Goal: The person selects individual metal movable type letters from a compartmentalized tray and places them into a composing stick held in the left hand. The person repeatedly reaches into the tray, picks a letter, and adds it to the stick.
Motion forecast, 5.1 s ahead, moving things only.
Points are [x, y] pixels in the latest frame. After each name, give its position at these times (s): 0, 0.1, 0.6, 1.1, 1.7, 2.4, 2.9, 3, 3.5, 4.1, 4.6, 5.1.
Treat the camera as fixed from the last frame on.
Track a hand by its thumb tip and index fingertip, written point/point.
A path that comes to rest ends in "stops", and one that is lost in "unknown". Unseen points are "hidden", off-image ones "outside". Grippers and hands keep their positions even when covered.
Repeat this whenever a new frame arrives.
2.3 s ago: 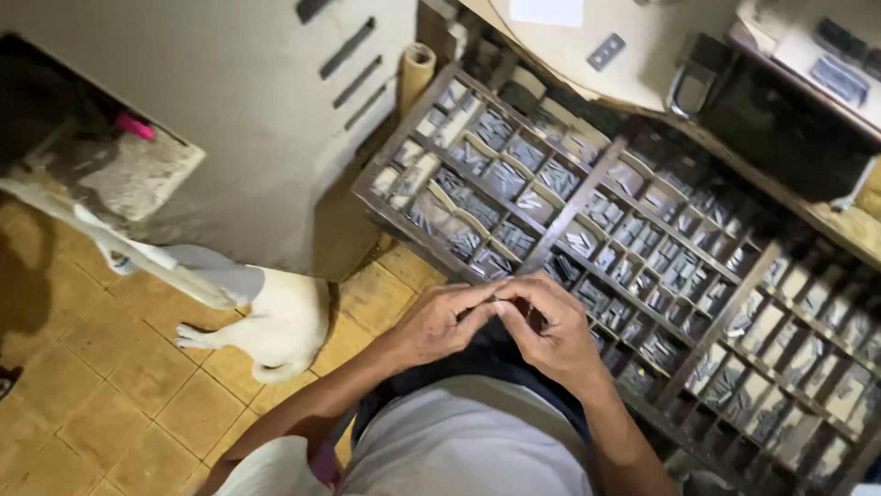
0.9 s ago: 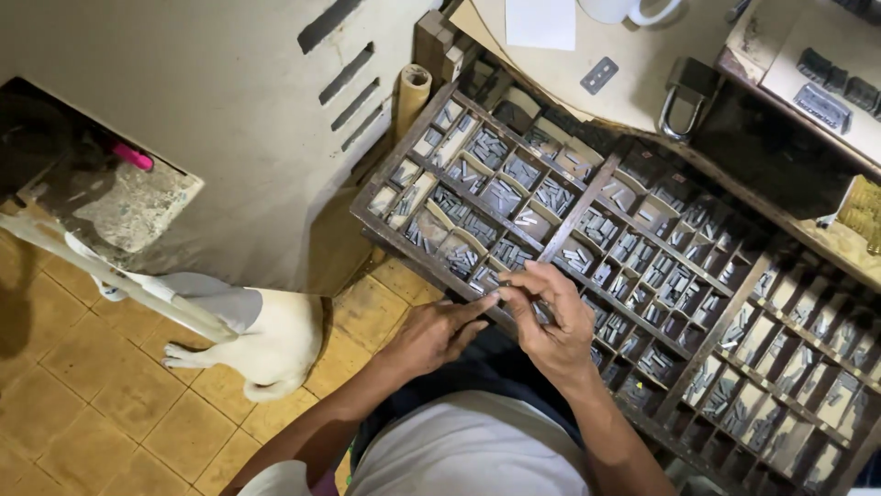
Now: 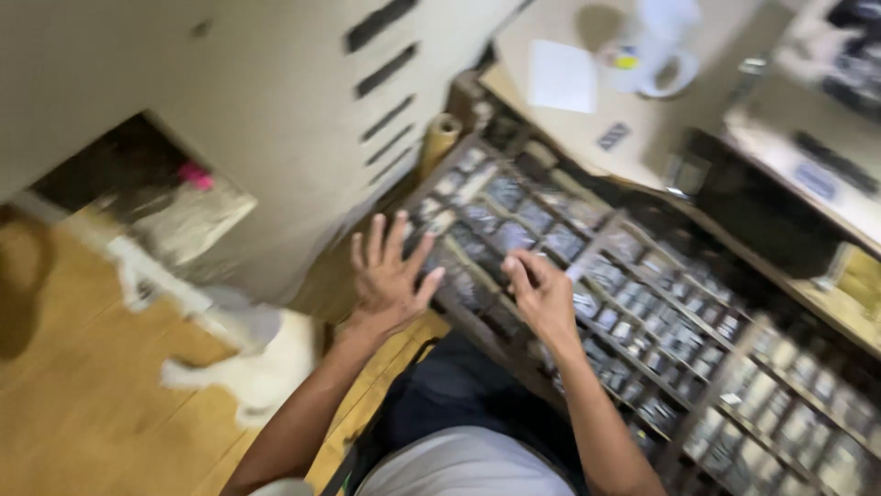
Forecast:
row of silvery metal type: [820, 182] [820, 182] [820, 182] [822, 180] [834, 194] [611, 334] [562, 371] [561, 374] [562, 375] [527, 364] [531, 358] [505, 351]
left hand: [440, 268]/[429, 237] [446, 271]/[440, 237] [438, 270]/[435, 241] [443, 274]/[440, 247] [458, 283]/[453, 242] [562, 343]/[578, 337] [559, 373]/[574, 361] [563, 378]/[575, 365] [560, 375]/[576, 362] [530, 375]/[537, 367] [531, 369]/[540, 359] [508, 357]/[519, 347]
right hand: [510, 263]/[507, 255] [546, 284]/[543, 275] [846, 222]/[862, 203] [792, 197]/[825, 174] [815, 203]/[831, 179] [589, 360]/[603, 324] [555, 390]/[574, 363] [560, 388]/[570, 370] [564, 383]/[573, 369] [641, 391]/[644, 387] [676, 371]/[690, 363] [647, 380]/[673, 369]

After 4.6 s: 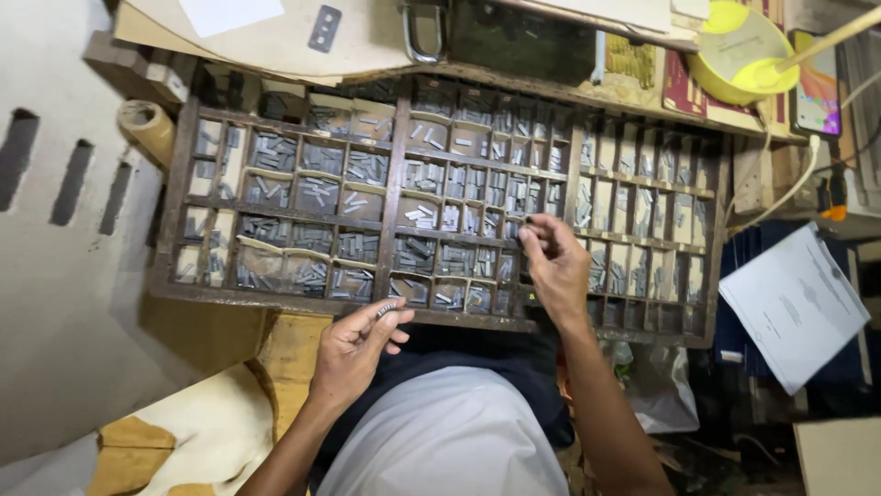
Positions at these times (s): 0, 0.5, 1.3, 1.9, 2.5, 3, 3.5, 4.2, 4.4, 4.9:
row of silvery metal type: [387, 309] [363, 316] [296, 289] [354, 306] [356, 307] [350, 312] [308, 308] [344, 314] [342, 312] [372, 320]
left hand: [394, 317]/[401, 300] [369, 319]/[378, 301] [296, 291]/[312, 270] [359, 307]/[362, 282] [363, 315]/[368, 295] [355, 317]/[368, 299] [308, 312]/[327, 295] [355, 321]/[361, 299] [351, 319]/[357, 298] [380, 327]/[385, 304]
right hand: [525, 232]/[532, 218] [497, 261]/[511, 238] [266, 103]/[267, 90] [362, 309]/[356, 291] [449, 286]/[446, 280] [350, 232]/[353, 233] [276, 126]/[291, 113] [397, 280]/[400, 246] [427, 285]/[424, 276] [455, 301]/[448, 292]

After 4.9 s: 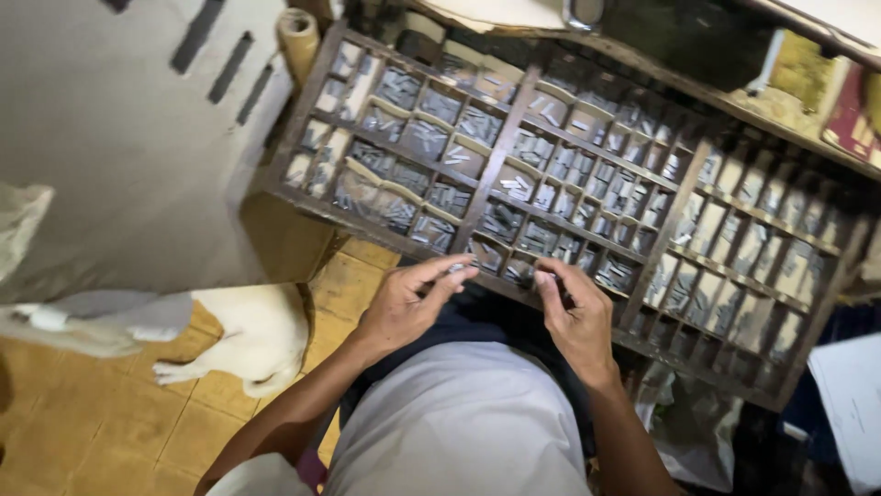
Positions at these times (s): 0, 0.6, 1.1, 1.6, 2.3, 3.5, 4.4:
row of silvery metal type: [457, 267] [463, 281] [440, 271] [435, 266] [459, 275] [418, 257] [415, 248]
left hand: [463, 276]/[473, 256] [467, 285]/[481, 261] [451, 278]/[461, 260] [449, 274]/[460, 259] [464, 282]/[478, 263] [423, 259]/[440, 238] [416, 249]/[434, 228]
right hand: [538, 274]/[534, 264] [471, 285]/[465, 273] [584, 264]/[580, 262] [611, 261]/[656, 238] [495, 262]/[491, 250] [400, 48]/[392, 49] [434, 67]/[431, 68]

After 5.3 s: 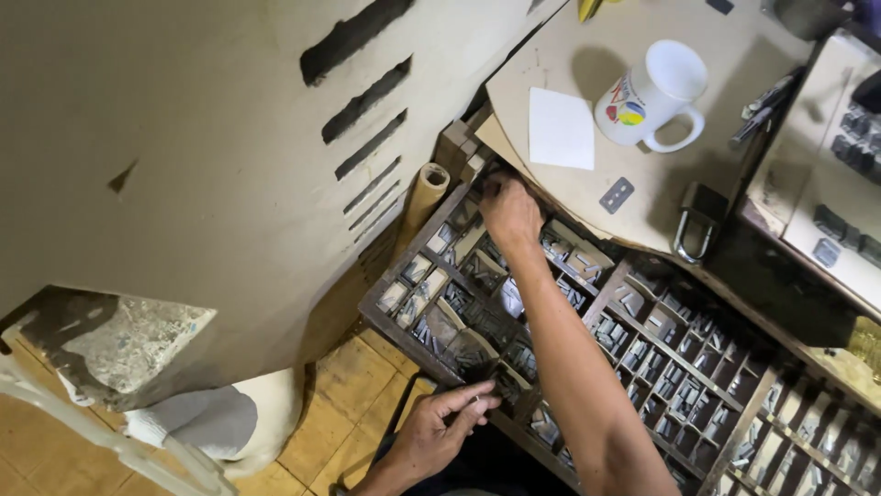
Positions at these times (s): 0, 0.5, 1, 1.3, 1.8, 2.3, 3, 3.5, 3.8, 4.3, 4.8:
row of silvery metal type: [478, 400] [488, 406] [484, 403] [481, 393] [480, 395] [487, 400] [488, 381] [527, 446] hidden hidden hidden
left hand: [483, 404]/[496, 383] [495, 411]/[506, 390] [494, 406]/[505, 386] [486, 397]/[499, 379] [487, 398]/[499, 381] [491, 402]/[504, 384] [486, 392]/[497, 360] [528, 450]/[547, 420] [493, 438]/[511, 418] [482, 428]/[503, 397] [491, 427]/[512, 401]
right hand: [493, 193]/[490, 185] [510, 200]/[504, 190] [502, 191]/[498, 178] [508, 205]/[489, 202] [492, 190]/[491, 183] [516, 225]/[510, 225] [525, 345]/[519, 341] [530, 459]/[532, 443] [595, 472]/[591, 464] [693, 418]/[687, 395] [803, 236]/[817, 255]

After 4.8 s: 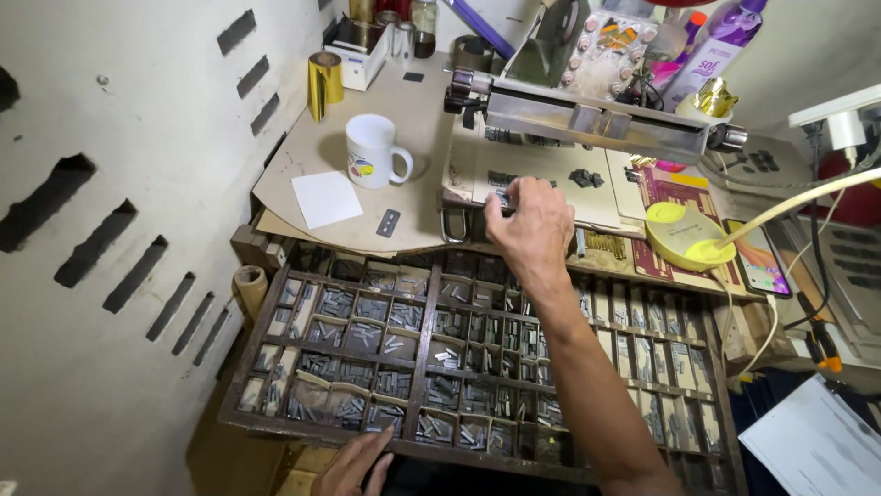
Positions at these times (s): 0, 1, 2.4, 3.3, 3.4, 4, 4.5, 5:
small block of silvery metal type: [502, 200] [461, 436] [368, 473] [363, 444] [370, 448] [371, 447] [347, 455] [348, 443]
left hand: [389, 456]/[393, 423] [452, 452]/[463, 438] [376, 478]/[375, 467] [365, 443]/[363, 428] [373, 447]/[371, 431] [379, 451]/[376, 436] [358, 454]/[353, 436] [355, 446]/[350, 428]
right hand: [495, 197]/[510, 204] [461, 457]/[464, 437] [370, 427]/[367, 415] [378, 444]/[369, 428] [377, 459]/[371, 438] [428, 428]/[426, 418] [302, 378]/[298, 374] [370, 419]/[358, 413]

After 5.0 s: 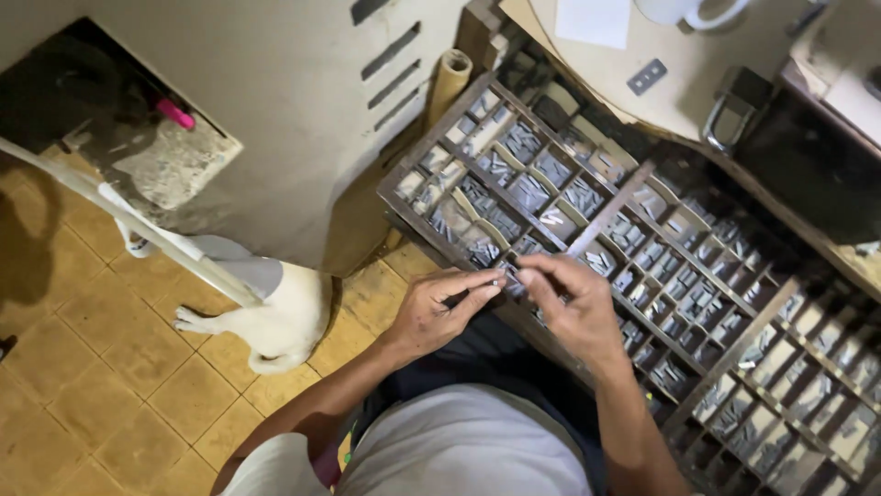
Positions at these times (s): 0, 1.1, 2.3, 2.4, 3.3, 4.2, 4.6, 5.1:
row of dark metal type: outside outside outside outside outside outside outside [646, 297]
left hand: [500, 287]/[506, 269] [453, 231]/[441, 187] [841, 155]/outside [829, 165]/outside [802, 176]/outside [610, 268]/[649, 205] [553, 293]/[574, 255] [607, 312]/[649, 278]
right hand: [522, 272]/[514, 259] [580, 234]/[573, 241] outside outside outside outside outside [641, 306]/[653, 303]

